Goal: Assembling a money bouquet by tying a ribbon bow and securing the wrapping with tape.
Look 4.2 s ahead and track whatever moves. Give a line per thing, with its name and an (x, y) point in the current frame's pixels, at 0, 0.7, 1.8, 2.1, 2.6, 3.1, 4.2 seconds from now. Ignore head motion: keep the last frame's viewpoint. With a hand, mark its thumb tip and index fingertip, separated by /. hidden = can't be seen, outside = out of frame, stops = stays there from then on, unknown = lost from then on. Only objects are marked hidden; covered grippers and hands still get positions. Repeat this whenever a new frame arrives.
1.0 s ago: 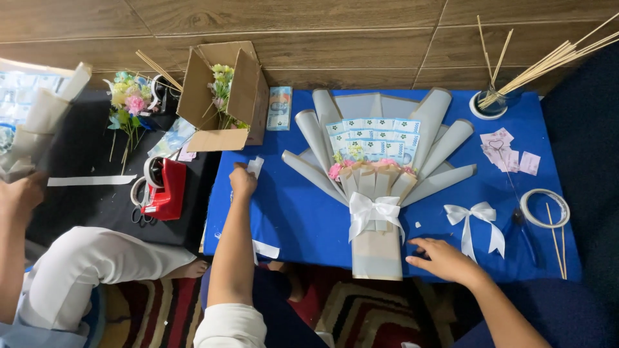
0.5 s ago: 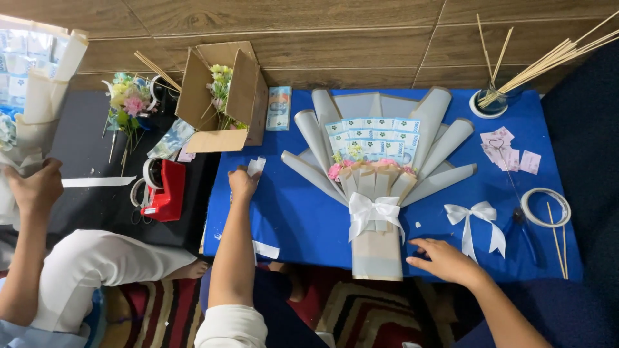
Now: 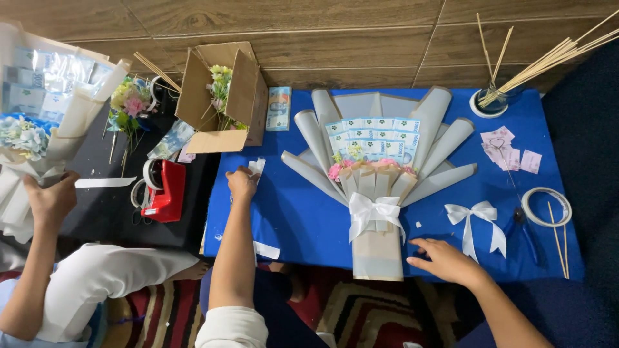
long white ribbon strip: (251, 217) (246, 209) (205, 260) (216, 259) (252, 206) stops
white satin ribbon bow: (471, 214) (471, 214) (471, 214) (471, 214) (471, 214) (471, 214) (396, 241)
left hand: (257, 174)/(250, 173) (253, 179)/(237, 173) (165, 239)/(175, 236) (212, 195)/(217, 199) (250, 163)/(243, 160) (258, 163)/(235, 152) (390, 271)/(384, 229)
right hand: (408, 259)/(409, 242) (408, 259)/(409, 242) (411, 263)/(411, 245) (412, 263)/(412, 244) (413, 254)/(414, 237) (444, 240)/(447, 225) (410, 247)/(410, 240)

